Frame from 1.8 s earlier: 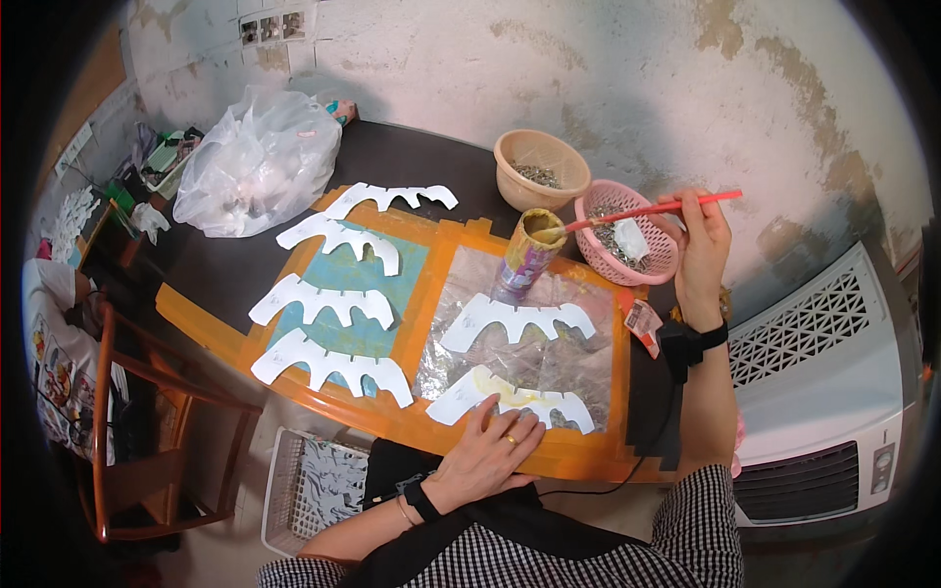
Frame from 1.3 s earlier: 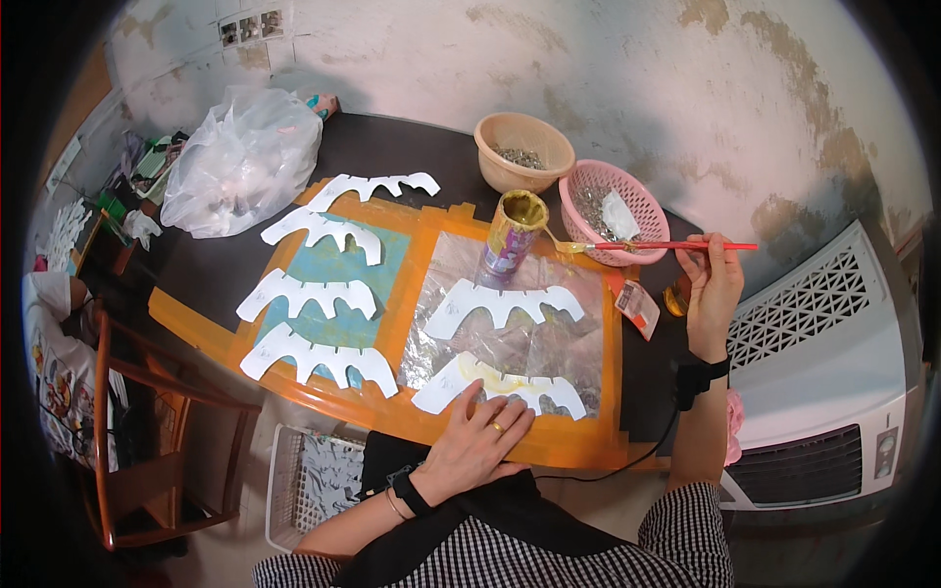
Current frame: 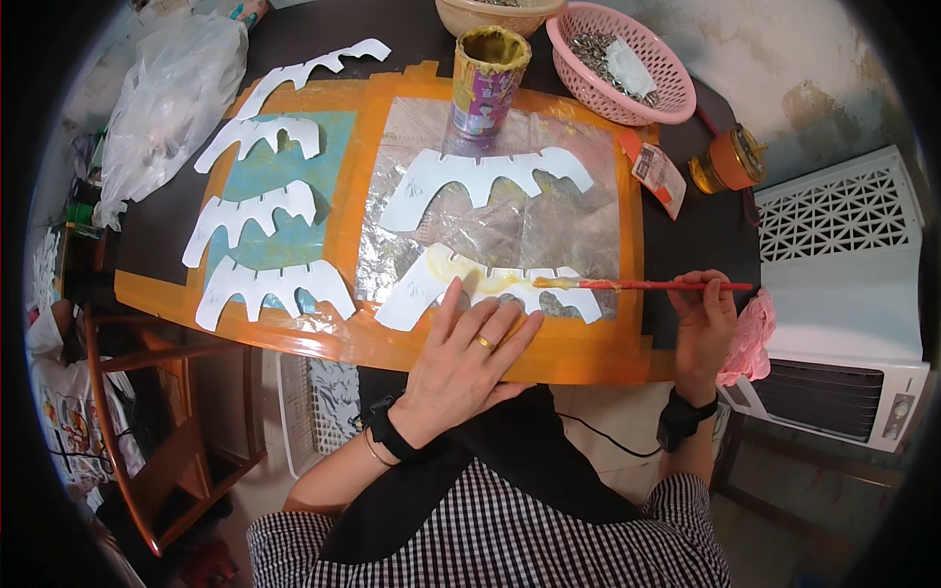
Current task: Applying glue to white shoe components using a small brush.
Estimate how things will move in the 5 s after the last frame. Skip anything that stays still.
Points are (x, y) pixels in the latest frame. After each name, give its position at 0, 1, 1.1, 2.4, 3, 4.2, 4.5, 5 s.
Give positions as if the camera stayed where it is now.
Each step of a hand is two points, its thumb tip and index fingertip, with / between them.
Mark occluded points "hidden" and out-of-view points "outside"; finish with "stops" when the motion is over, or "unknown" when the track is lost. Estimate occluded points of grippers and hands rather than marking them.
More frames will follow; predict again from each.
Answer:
red-handled glue brush: (644, 285) (657, 312) (658, 309) (705, 312) (682, 307) (644, 285) (671, 275) (651, 285)
right hand: (720, 281)/(707, 275) (726, 321)/(720, 314) (725, 319)/(718, 313) (769, 335)/(760, 329) (747, 320)/(740, 315) (713, 296)/(705, 292) (744, 304)/(734, 290) (726, 294)/(713, 284)

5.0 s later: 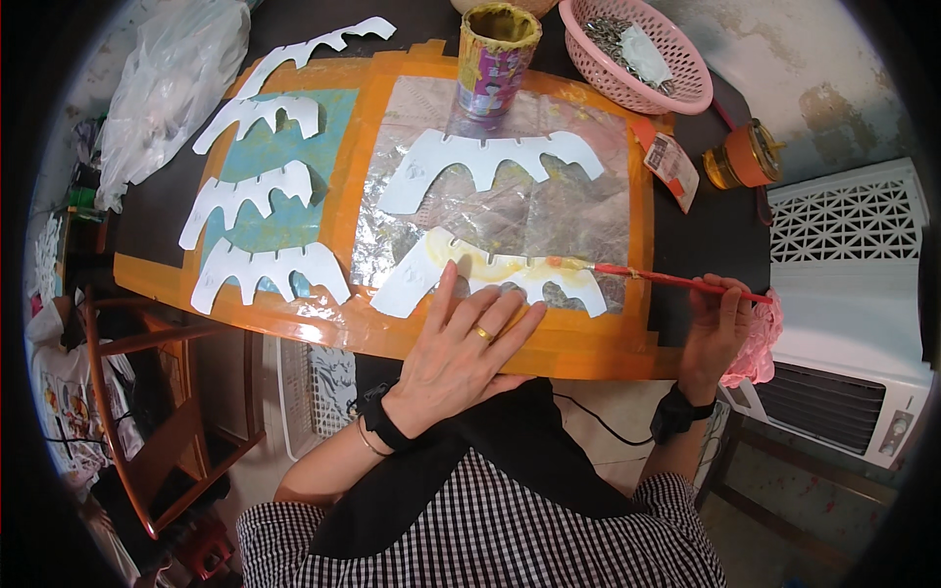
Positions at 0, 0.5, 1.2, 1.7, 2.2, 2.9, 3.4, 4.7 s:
red-handled glue brush: (659, 278) (679, 288) (637, 277) (661, 282) (637, 284) (659, 293) (652, 293) (679, 298)
right hand: (736, 292)/(723, 282) (752, 299)/(740, 291) (716, 278)/(704, 271) (741, 293)/(729, 283) (722, 290)/(708, 281) (740, 301)/(727, 290) (736, 303)/(722, 292) (754, 312)/(743, 303)

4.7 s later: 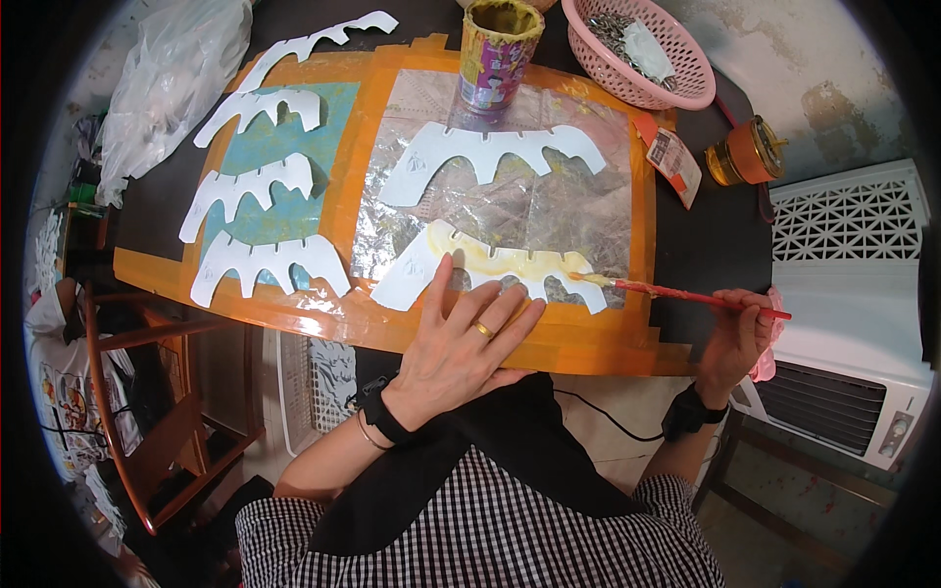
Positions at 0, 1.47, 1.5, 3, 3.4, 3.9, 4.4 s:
red-handled glue brush: (681, 294) (643, 266) (642, 265) (671, 268) (643, 264) (728, 192) outside
left hand: (518, 374)/(539, 305) (517, 377)/(522, 316) (513, 374)/(516, 316) (508, 348)/(502, 306) unknown
right hand: (756, 309)/(745, 300) (739, 283)/(724, 271) (731, 281)/(714, 270) (770, 287)/(756, 277) (728, 267)/(710, 260) (828, 243)/(811, 224) outside

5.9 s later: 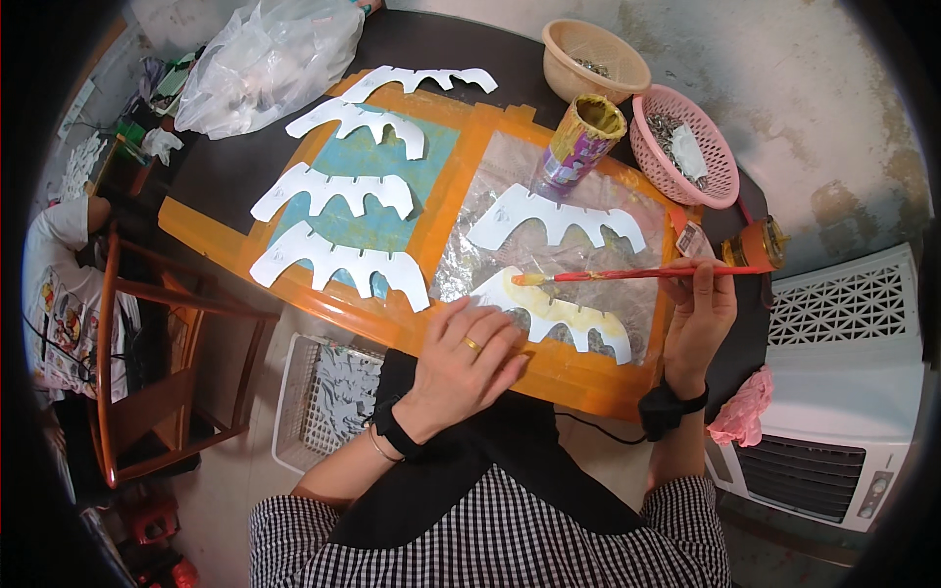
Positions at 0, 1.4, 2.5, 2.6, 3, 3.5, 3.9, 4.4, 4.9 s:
red-handled glue brush: (643, 273) (632, 327) (641, 327) (641, 328) (610, 347) (638, 335) (628, 339) (617, 357) (599, 357)
left hand: (518, 358)/(517, 332) (505, 344)/(506, 329) stops
right hand: (709, 265)/(695, 261) (695, 352)/(686, 340) (697, 373)/(692, 360) (697, 373)/(693, 360) (664, 375)/(659, 369) (702, 368)/(694, 358) (681, 371)/(677, 366) (652, 406)/(649, 404) (643, 397)/(638, 387)

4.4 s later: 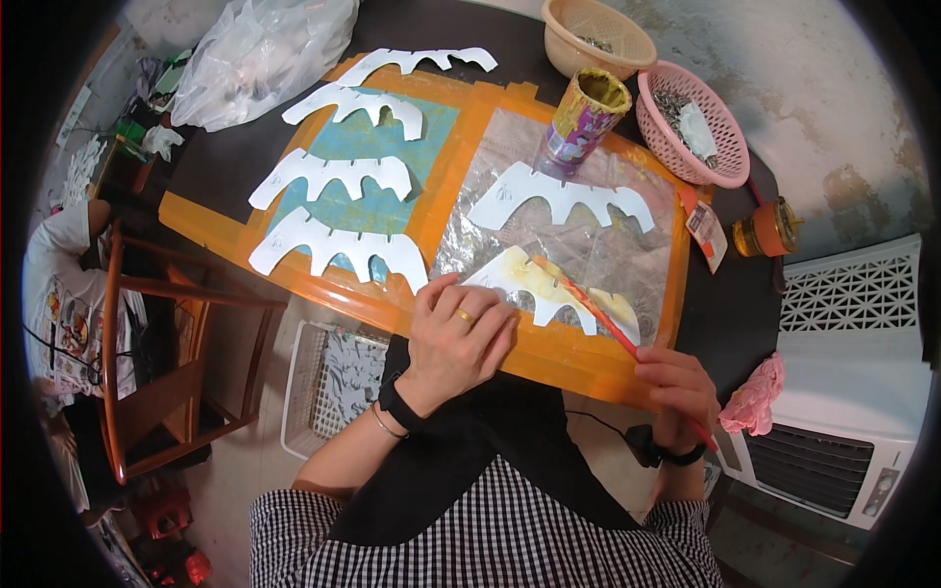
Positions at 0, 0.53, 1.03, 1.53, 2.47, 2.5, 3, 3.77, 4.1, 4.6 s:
red-handled glue brush: (625, 341) (606, 341) (705, 267) (717, 268) (744, 285) (746, 285) (753, 286) (740, 273) (761, 243) (735, 108)
white scalloped shoe piece: (548, 291) (548, 291) (548, 291) (551, 291) (541, 273) (542, 271) (582, 258) stops
white scalloped shoe piece: (562, 196) (562, 196) (562, 196) (562, 196) (562, 196) (562, 196) (562, 196) (556, 193) (548, 193) (720, 270)
left hand: (507, 324)/(509, 310) (508, 324)/(508, 312) (506, 322)/(503, 299) (504, 291)/(505, 249) (641, 318)/(661, 311) (647, 313)/(666, 307) (553, 236)/(567, 194) (506, 237)/(510, 206) (490, 204)/(490, 170) (692, 310)/(730, 291)
right hand: (661, 393)/(659, 391) (651, 385)/(647, 374) (792, 339)/(780, 308) (790, 327)/(778, 302) (798, 347)/(790, 323) (798, 347)/(790, 323) (803, 352)/(796, 326) (796, 334)/(786, 310) (821, 306)/(810, 277) (771, 113)/(755, 100)

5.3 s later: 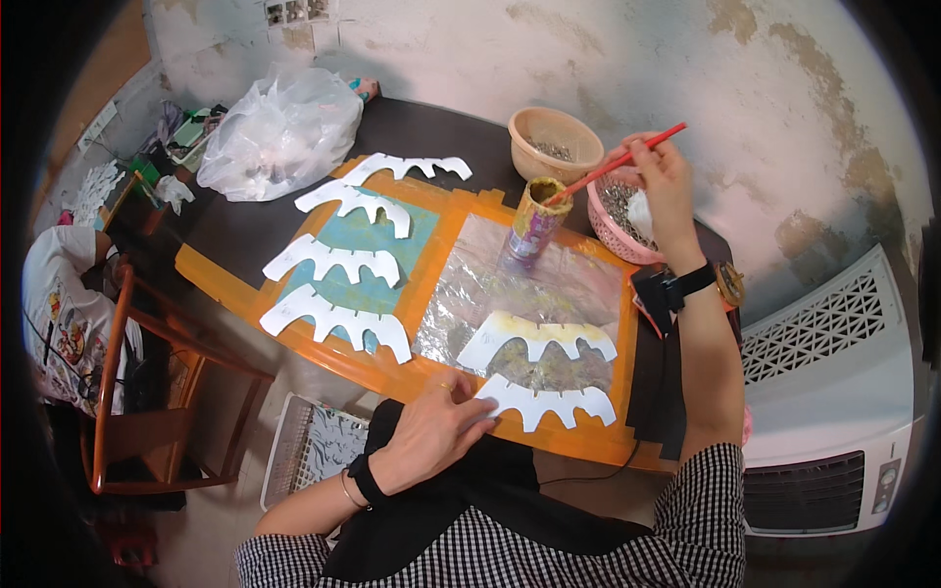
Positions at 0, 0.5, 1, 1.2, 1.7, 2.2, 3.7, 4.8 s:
red-handled glue brush: (612, 165) (653, 204) (683, 230) (723, 194) (743, 99) (659, 325) (605, 381) (617, 387)
right hand: (635, 142)/(624, 141) (711, 198)/(697, 194) (750, 229)/(738, 225) (797, 215)/(781, 209) (813, 157)/(797, 140) (742, 320)/(732, 307) (670, 354)/(659, 352) (684, 361)/(673, 359)

